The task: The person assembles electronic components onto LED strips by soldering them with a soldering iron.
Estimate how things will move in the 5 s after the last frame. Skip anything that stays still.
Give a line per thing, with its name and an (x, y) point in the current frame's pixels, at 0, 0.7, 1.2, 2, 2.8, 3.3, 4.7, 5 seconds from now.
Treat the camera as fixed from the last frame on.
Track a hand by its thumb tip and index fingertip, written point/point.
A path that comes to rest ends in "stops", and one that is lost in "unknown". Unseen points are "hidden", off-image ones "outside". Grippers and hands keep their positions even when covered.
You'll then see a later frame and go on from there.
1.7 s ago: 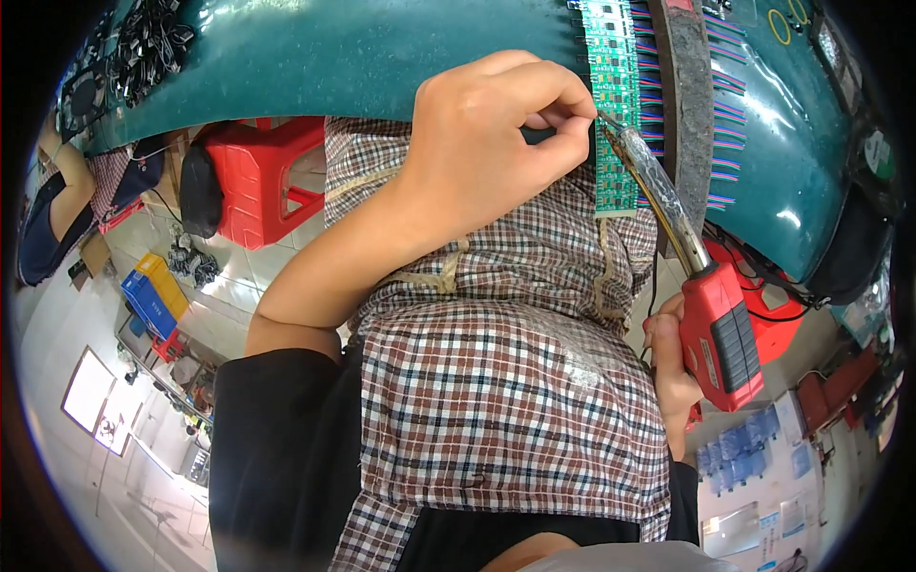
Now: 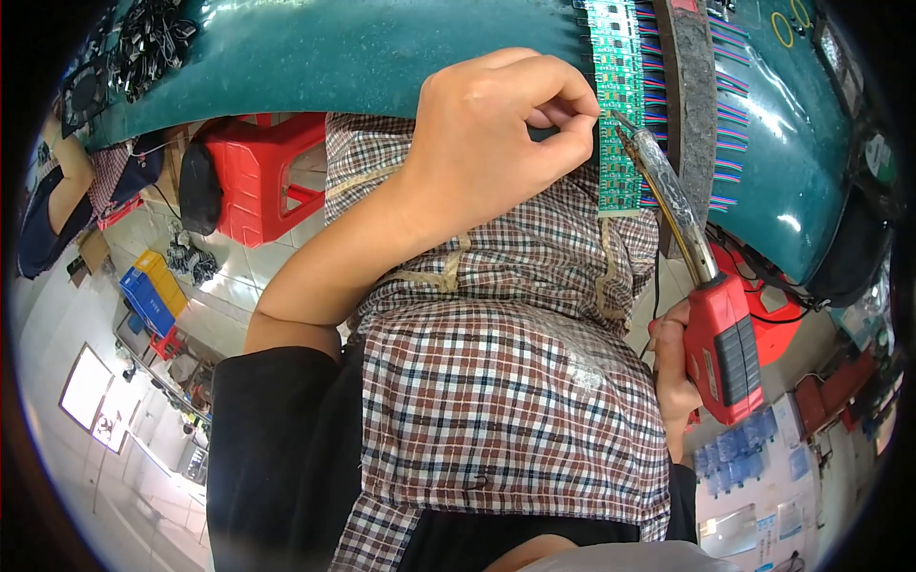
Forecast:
red soldering gun: (717, 303) (736, 304) (776, 319) (782, 313) (764, 319) (739, 319) (708, 302) (712, 307)
small electronic component: hidden hidden hidden hidden (598, 101) (595, 129) stops
left hand: (577, 118)/(583, 104) (578, 117)/(583, 108) outside outside (574, 109)/(574, 86) (576, 135)/(587, 121) stops
right hand: (659, 322)/(666, 314) (675, 317)/(678, 321) (712, 324)/(716, 327) (717, 323)/(725, 307) (701, 326)/(710, 321) (672, 331)/(686, 328) (642, 330)/(657, 317) (650, 330)/(657, 323)

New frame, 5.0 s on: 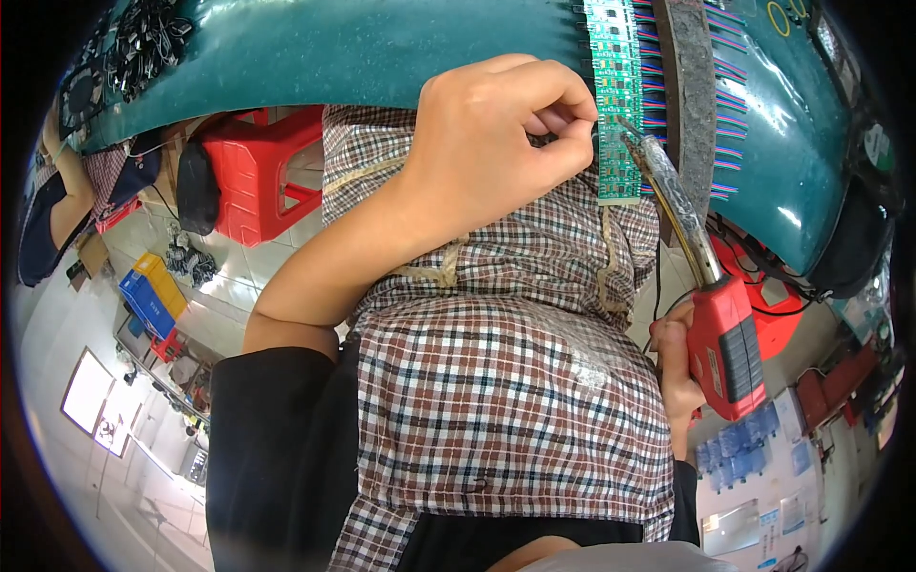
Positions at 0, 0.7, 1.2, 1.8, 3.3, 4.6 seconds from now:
red soldering gun: (717, 300) (717, 300) (739, 304) (888, 350) (872, 321) (747, 315)
right hand: (654, 324)/(661, 317) (661, 322)/(671, 317) (675, 320)/(680, 326) (878, 282)/(870, 280) (826, 299)/(839, 282) (680, 335)/(698, 303)

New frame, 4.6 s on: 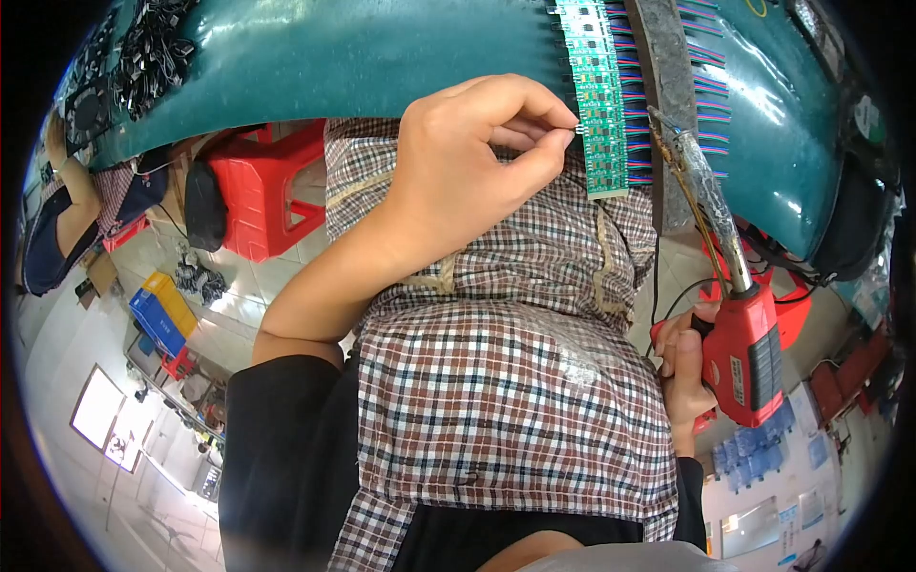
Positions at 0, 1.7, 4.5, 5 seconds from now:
red soldering gun: (744, 307) (703, 292) (735, 306) (801, 296)
right hand: (678, 331)/(695, 298) (645, 323)/(660, 308) (674, 321)/(681, 326) (742, 299)/(744, 298)

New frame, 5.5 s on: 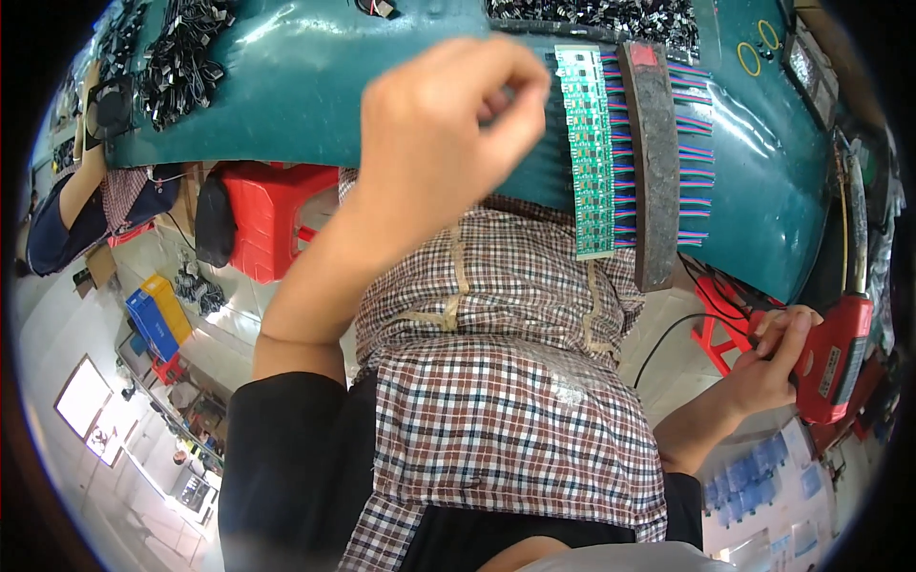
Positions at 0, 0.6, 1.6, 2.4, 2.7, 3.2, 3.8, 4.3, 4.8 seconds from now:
red soldering gun: (847, 315) (884, 305) (758, 350) (688, 340) (685, 338) (687, 341) (685, 343) (700, 353) (701, 353)
left hand: (526, 95)/(527, 85) outside (560, 210)/(569, 196) (562, 205)/(568, 195) (564, 205)/(570, 195) (564, 204)/(570, 194) (565, 204)/(569, 195) (566, 203)/(569, 195) (537, 90)/(534, 78)
right hand: (800, 309)/(790, 315) (842, 287)/(843, 286) (698, 360)/(707, 348) (631, 367)/(643, 353) (630, 367)/(643, 351) (631, 370)/(645, 356) (631, 372)/(643, 359) (652, 371)/(657, 376) (645, 370)/(654, 358)

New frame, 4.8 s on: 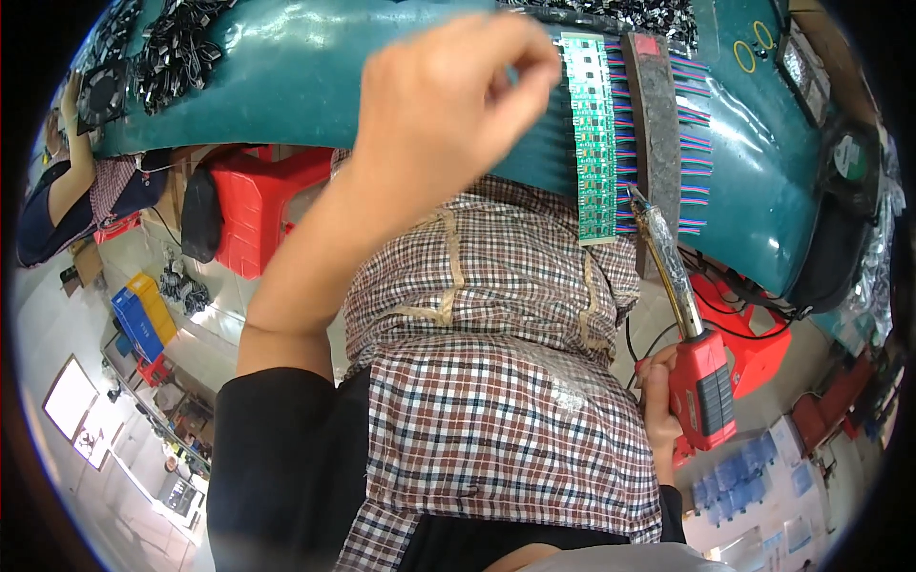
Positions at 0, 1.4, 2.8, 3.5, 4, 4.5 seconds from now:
red soldering gun: (698, 350) (699, 355) (685, 341) (680, 342) (685, 342) (688, 339)
left hand: (539, 76)/(536, 64) (561, 199)/(573, 186) (561, 199)/(567, 195) unknown
right hand: (641, 369)/(650, 355) (646, 369)/(653, 375) (627, 368)/(639, 353) stops

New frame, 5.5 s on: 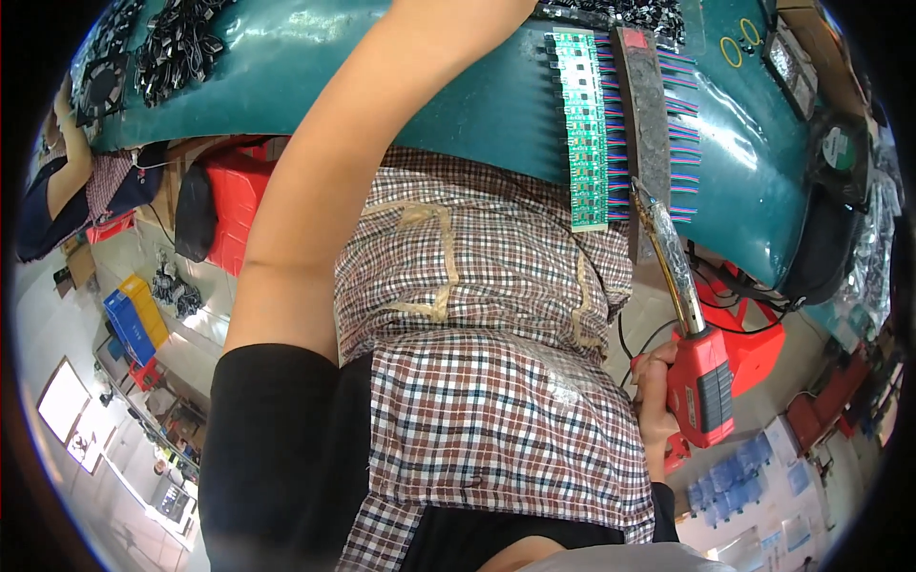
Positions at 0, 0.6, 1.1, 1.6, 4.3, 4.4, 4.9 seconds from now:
red soldering gun: (698, 346) (683, 343) (692, 338) (701, 346) (675, 346) stops
left hand: outside outside outside (554, 198)/(559, 181) (556, 204)/(560, 198) unknown
right hand: (653, 355)/(652, 352) (627, 365)/(635, 353) (649, 357)/(645, 359) (649, 360)/(645, 361) (620, 372)/(633, 359) stops

